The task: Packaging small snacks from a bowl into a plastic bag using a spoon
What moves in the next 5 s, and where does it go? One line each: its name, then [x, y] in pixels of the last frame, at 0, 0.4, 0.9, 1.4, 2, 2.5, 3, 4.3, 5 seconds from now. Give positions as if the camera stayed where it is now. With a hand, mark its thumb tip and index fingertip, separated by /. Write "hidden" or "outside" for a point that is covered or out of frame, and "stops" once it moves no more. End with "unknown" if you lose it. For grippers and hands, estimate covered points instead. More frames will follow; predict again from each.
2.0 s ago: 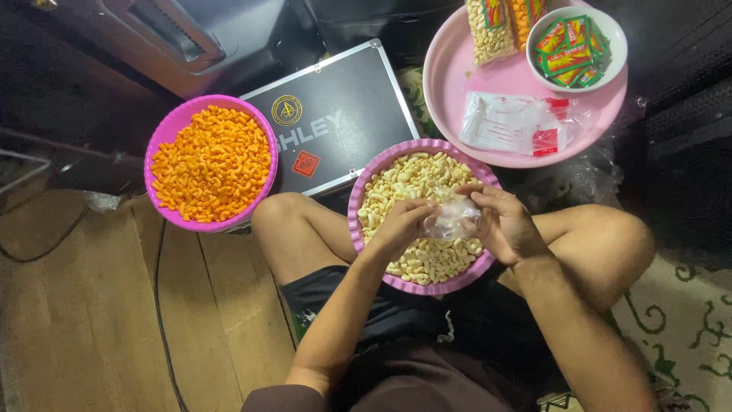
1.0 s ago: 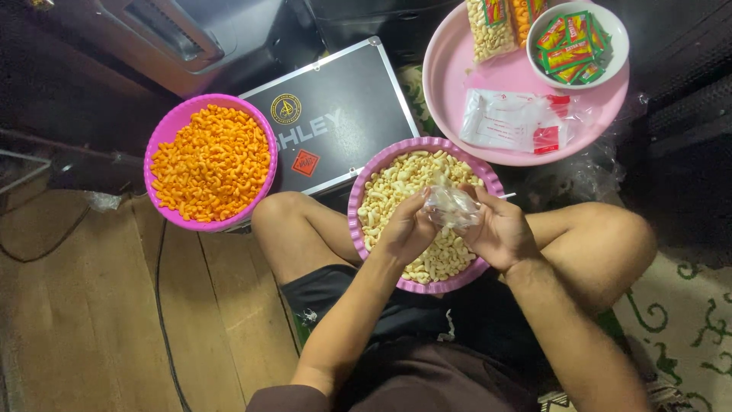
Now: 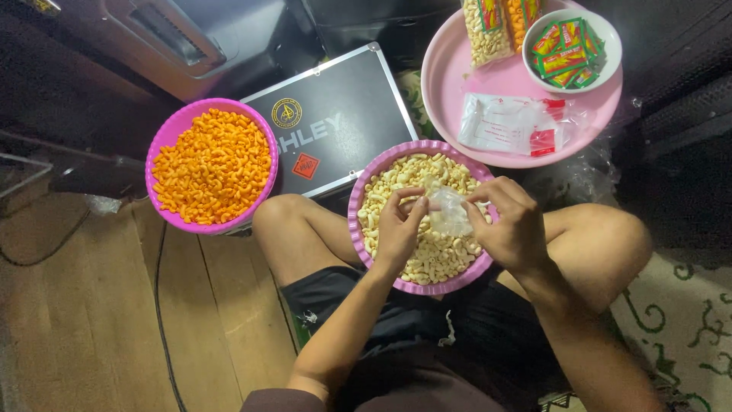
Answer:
small clear plastic bag: [450, 213] [455, 220] [458, 210] [448, 204] [455, 197] [461, 201] [458, 192] [450, 196] [461, 188]
left hand: [425, 197]/[422, 187] [430, 192]/[436, 181] [450, 203]/[445, 159] [440, 200]/[441, 190] [416, 191]/[425, 175] [436, 214]/[437, 196] [434, 195]/[438, 191] [425, 195]/[422, 190] [448, 214]/[430, 207]
right hand: [466, 202]/[468, 202] [466, 205]/[469, 203] [472, 205]/[477, 202] [480, 215]/[482, 206] [475, 199]/[476, 203] [481, 197]/[480, 204] [482, 195]/[481, 202] [489, 214]/[479, 190] [476, 202]/[478, 197]

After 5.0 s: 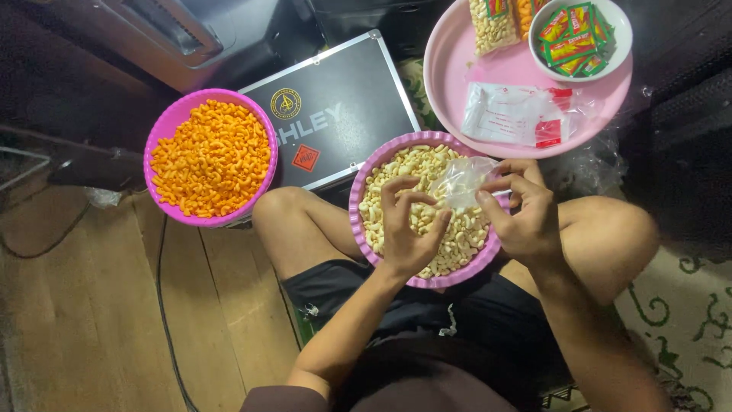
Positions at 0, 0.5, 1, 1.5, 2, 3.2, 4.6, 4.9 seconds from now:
small clear plastic bag: [464, 182] [465, 184] [477, 173] [477, 171] [473, 180] [465, 192] [466, 180] [464, 186]
left hand: [451, 208]/[432, 201] [457, 204]/[447, 205] [452, 203]/[439, 202] [464, 199]/[453, 184] [469, 207]/[456, 207] [442, 196]/[443, 184] [446, 203]/[439, 168] [449, 212]/[438, 171]
right hand: [480, 196]/[482, 191] [479, 198]/[478, 197] [497, 185]/[499, 183] [487, 186]/[489, 185] [484, 191]/[486, 189] [496, 195]/[487, 178] [500, 200]/[497, 187] [495, 200]/[498, 193]

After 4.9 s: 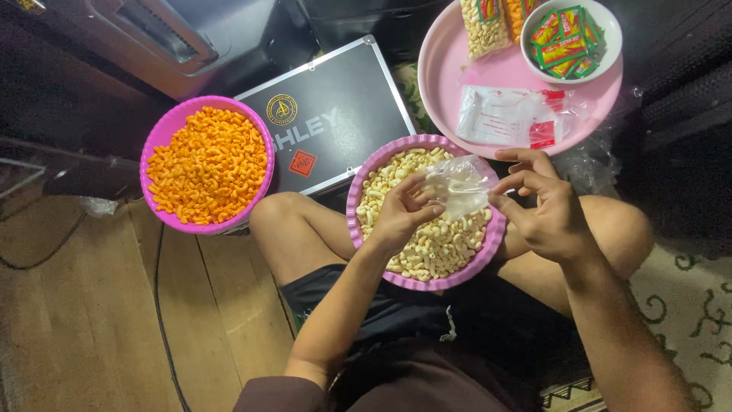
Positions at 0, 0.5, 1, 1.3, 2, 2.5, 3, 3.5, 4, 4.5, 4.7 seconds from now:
small clear plastic bag: [460, 188] [457, 195] [457, 191] [458, 192] [466, 199] [464, 213] [457, 214] [458, 218] [453, 215] [447, 219] [447, 215]
left hand: [446, 214]/[434, 173] [442, 213]/[433, 174] [430, 209]/[419, 165] [461, 208]/[441, 197] [435, 203]/[427, 184] [439, 185]/[445, 187] [417, 183]/[433, 178] [428, 191]/[431, 195] [428, 185]/[432, 192] stops
right hand: [491, 201]/[494, 194] [502, 186]/[497, 174] [482, 192]/[483, 188] [474, 197]/[477, 196] [497, 207]/[498, 209] [493, 204]/[494, 207] [481, 205]/[477, 201] [479, 200]/[478, 197] [474, 210]/[475, 209] [465, 210]/[457, 212] [460, 207]/[473, 188]

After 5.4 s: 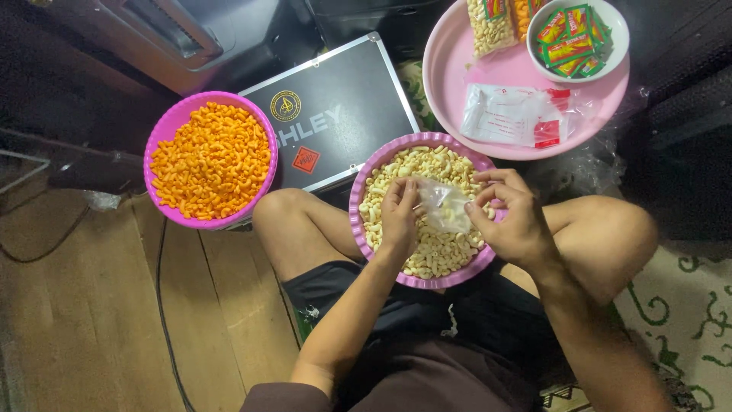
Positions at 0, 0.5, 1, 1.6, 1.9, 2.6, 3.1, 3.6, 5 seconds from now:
small clear plastic bag: [444, 205] [457, 207] [452, 199] [441, 196] [438, 195] [449, 192] [383, 221] [381, 193] [381, 207]
white plastic spoon: hidden hidden hidden hidden hidden hidden [487, 202] [472, 204] [469, 188]
left hand: [412, 179]/[418, 179] [442, 210]/[430, 196] [403, 187]/[412, 162] [397, 178]/[431, 176] [399, 178]/[425, 178] [425, 189]/[428, 188] [364, 208]/[369, 203] [361, 183]/[369, 174] [363, 199]/[372, 193]
right hand: [470, 207]/[476, 207] [475, 207]/[484, 208] [481, 208]/[485, 207] [450, 217]/[465, 197] [458, 210]/[460, 206] [458, 208]/[462, 204] [495, 198]/[514, 170] [465, 205]/[462, 198] [485, 185]/[485, 179]

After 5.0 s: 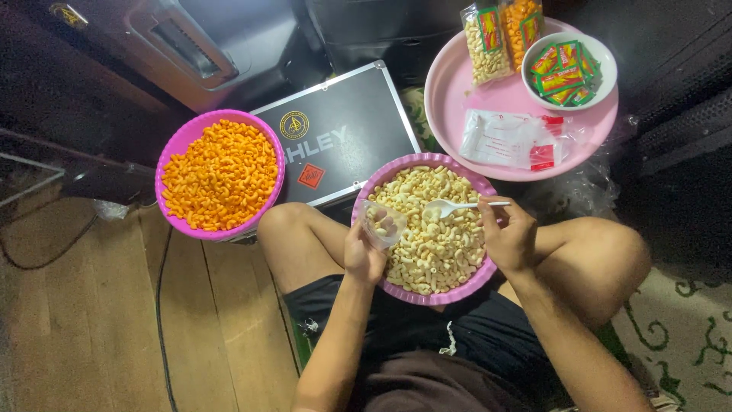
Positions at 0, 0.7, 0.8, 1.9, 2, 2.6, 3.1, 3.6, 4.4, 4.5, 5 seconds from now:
small clear plastic bag: [382, 223] [389, 217] [394, 216] [428, 224] [429, 225] [429, 223] [430, 222] [432, 222] [394, 225] [392, 228] [395, 233]
white plastic spoon: [467, 206] [482, 205] [485, 206] [454, 225] [452, 227] [451, 235] [462, 225] [466, 223] [483, 183] [476, 174] [474, 183]
left hand: [364, 215]/[374, 209] [362, 206]/[377, 198] [364, 205]/[383, 198] [411, 214]/[418, 206] [417, 219]/[419, 206] [413, 217]/[416, 202] [418, 212]/[420, 199] [419, 213]/[421, 199] [365, 211]/[382, 203] [364, 215]/[377, 206] [376, 220]/[384, 217]
right hand: [481, 203]/[481, 197] [509, 199]/[508, 199] [512, 197]/[511, 198] [458, 221]/[458, 215] [456, 224]/[456, 219] [452, 238]/[448, 232] [465, 225]/[463, 220] [467, 225]/[467, 220] [501, 181]/[500, 178] [490, 174]/[489, 173] [494, 184]/[491, 181]

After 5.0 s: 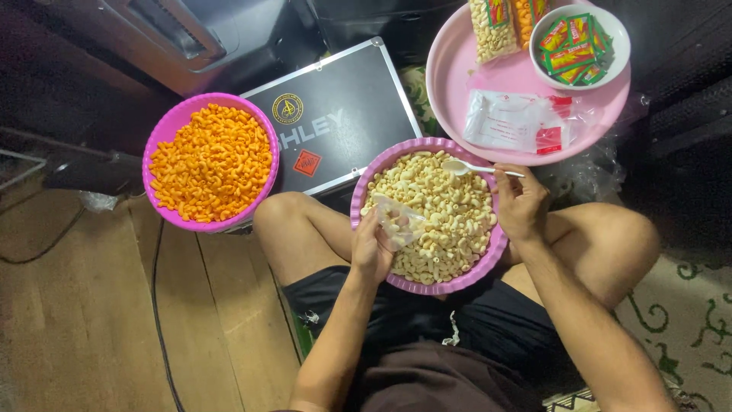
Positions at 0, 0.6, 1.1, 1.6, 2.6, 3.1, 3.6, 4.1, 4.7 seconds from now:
small clear plastic bag: [397, 222] [405, 222] [411, 218] [413, 212] [408, 217] [413, 211] [429, 208] [438, 206] [437, 213]
white plastic spoon: [480, 169] [498, 181] [496, 183] [496, 182] [488, 196] [493, 190] [492, 192] [470, 200] [472, 209]
left hand: [377, 209]/[386, 206] [387, 207]/[396, 201] [391, 203]/[400, 199] [394, 196]/[402, 191] [387, 202]/[394, 199] [389, 198]/[397, 194] [406, 199]/[410, 204] [412, 201]/[420, 201] [414, 199]/[421, 195]
right hand: [501, 170]/[498, 167] [520, 178]/[518, 173] [517, 177]/[514, 173] [517, 176]/[516, 173] [506, 189]/[504, 190] [518, 185]/[515, 182] [517, 188]/[520, 183] [478, 209]/[477, 205] [474, 214]/[474, 210]

